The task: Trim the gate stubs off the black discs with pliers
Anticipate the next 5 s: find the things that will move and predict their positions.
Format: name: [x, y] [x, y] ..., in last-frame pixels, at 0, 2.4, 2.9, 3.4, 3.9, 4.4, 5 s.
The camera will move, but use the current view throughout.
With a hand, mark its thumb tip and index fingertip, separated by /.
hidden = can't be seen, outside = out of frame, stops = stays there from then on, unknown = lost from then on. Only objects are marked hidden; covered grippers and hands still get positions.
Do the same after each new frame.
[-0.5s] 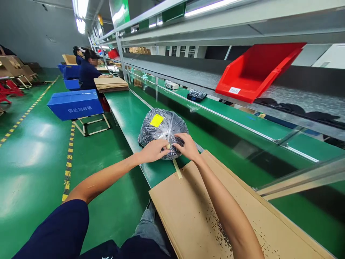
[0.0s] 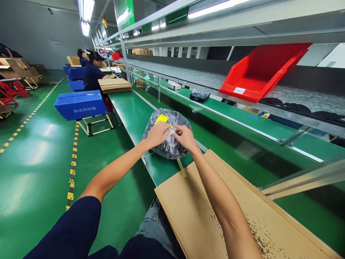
left hand: [169, 132]/[171, 131] [165, 111]/[169, 114] [131, 105]/[157, 102] unknown

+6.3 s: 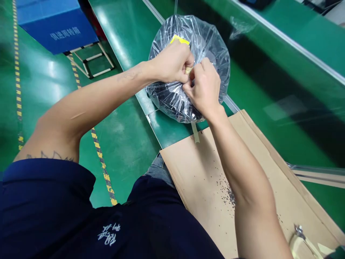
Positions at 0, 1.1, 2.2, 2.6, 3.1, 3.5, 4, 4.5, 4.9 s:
clear plastic bag of black discs with yellow label: [189, 68] [192, 71] [192, 70] [192, 72] [192, 71] [193, 73] [194, 73] stops
left hand: [185, 74]/[182, 75] [189, 77]/[192, 78] [185, 80]/[186, 80] [186, 79]/[186, 81] [186, 82]/[186, 82] [184, 81]/[182, 80] [186, 84]/[186, 84] [190, 75]/[190, 78] [190, 83]/[189, 83]
right hand: [187, 78]/[186, 78] [191, 82]/[187, 81] [188, 83]/[188, 81] [193, 84]/[190, 85] [192, 86]/[190, 88] [192, 82]/[190, 86] [191, 86]/[189, 86] [200, 88]/[195, 89] [193, 84]/[192, 87]

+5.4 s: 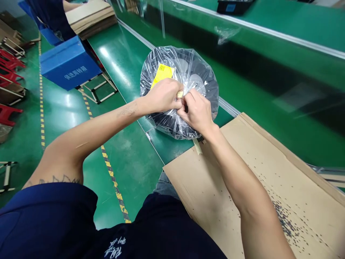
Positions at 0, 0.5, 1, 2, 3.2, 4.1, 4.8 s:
clear plastic bag of black discs with yellow label: [180, 92] [180, 95] [181, 94] [182, 95] [184, 100] [181, 107] [185, 117]
left hand: [177, 101]/[176, 101] [174, 101]/[173, 100] [174, 103]/[172, 102] [177, 104]/[175, 102] [180, 108]/[176, 109] [176, 130]/[179, 134] [180, 154]/[182, 135]
right hand: [183, 104]/[180, 104] [183, 103]/[180, 105] [180, 105]/[178, 101] [183, 106]/[182, 102] [188, 125]/[205, 128] [220, 84]/[227, 91] [248, 110]/[255, 109]

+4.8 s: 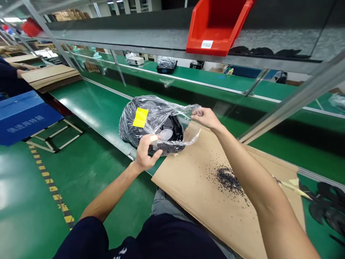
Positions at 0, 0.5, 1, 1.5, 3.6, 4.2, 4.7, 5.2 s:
clear plastic bag of black discs with yellow label: [156, 125] [154, 124] [152, 120] [154, 121] [146, 120] stops
black plastic discs: hidden hidden hidden hidden outside outside [319, 227] [271, 218]
black plastic disc: hidden hidden hidden hidden hidden hidden [183, 150] [193, 151]
left hand: [161, 149]/[158, 135] [170, 148]/[176, 144] [167, 142]/[171, 141] [172, 157]/[175, 152] [226, 170]/[220, 170] [224, 190]/[219, 190] [183, 150]/[189, 150] [192, 151]/[194, 146]
right hand: [189, 116]/[192, 115] [191, 126]/[182, 131] [187, 129]/[183, 131] [182, 130]/[181, 133] [292, 208]/[284, 201] outside [290, 200]/[278, 200] [243, 193]/[244, 196]

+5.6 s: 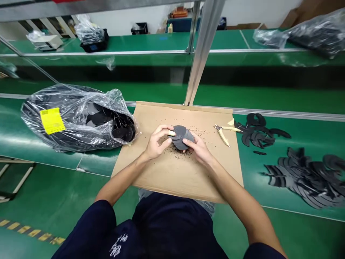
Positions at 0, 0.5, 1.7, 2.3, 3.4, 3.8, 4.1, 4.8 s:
black plastic discs: [184, 140] [192, 134] [182, 134] [185, 137] [191, 144] [192, 146] [194, 147] [190, 154]
black plastic disc: [177, 132] [173, 133] [175, 141] [179, 144] hidden hidden hidden hidden
left hand: [173, 139]/[174, 136] [175, 134]/[173, 125] [175, 138]/[170, 134] [179, 141]/[175, 140] [188, 151]/[195, 142] [192, 154]/[196, 144] [183, 147]/[198, 148] [193, 159]/[194, 159]
right hand: [181, 138]/[180, 131] [185, 138]/[184, 136] [181, 144]/[181, 142] [182, 142]/[184, 146] [192, 152]/[189, 148] [190, 154]/[189, 150] [192, 156]/[190, 154] [190, 156]/[188, 151]

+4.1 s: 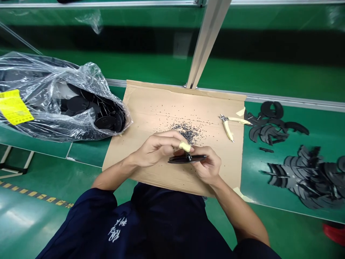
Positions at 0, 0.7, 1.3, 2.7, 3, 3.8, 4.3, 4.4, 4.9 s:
cutting pliers with pale yellow handles: [230, 124] [230, 124] [230, 124] [202, 120] [196, 121] [216, 124] [220, 129] stops
black plastic discs: [188, 158] [183, 164] [175, 170] [170, 124] [169, 123] [158, 130] [156, 132] [163, 130] [204, 109]
left hand: [175, 154]/[195, 151] [186, 167]/[189, 164] [187, 170]/[186, 166] [171, 123]/[170, 115] [167, 119]/[169, 116] [156, 123]/[167, 116] [156, 125]/[170, 114] [162, 125]/[178, 112] [176, 121]/[194, 78]
right hand: [187, 157]/[186, 153] [185, 157]/[183, 152] [182, 170]/[185, 164] [202, 118]/[195, 117] [198, 120]/[191, 120] [210, 127]/[218, 117] [209, 129]/[211, 117] [202, 129]/[199, 112] [222, 90]/[229, 84]

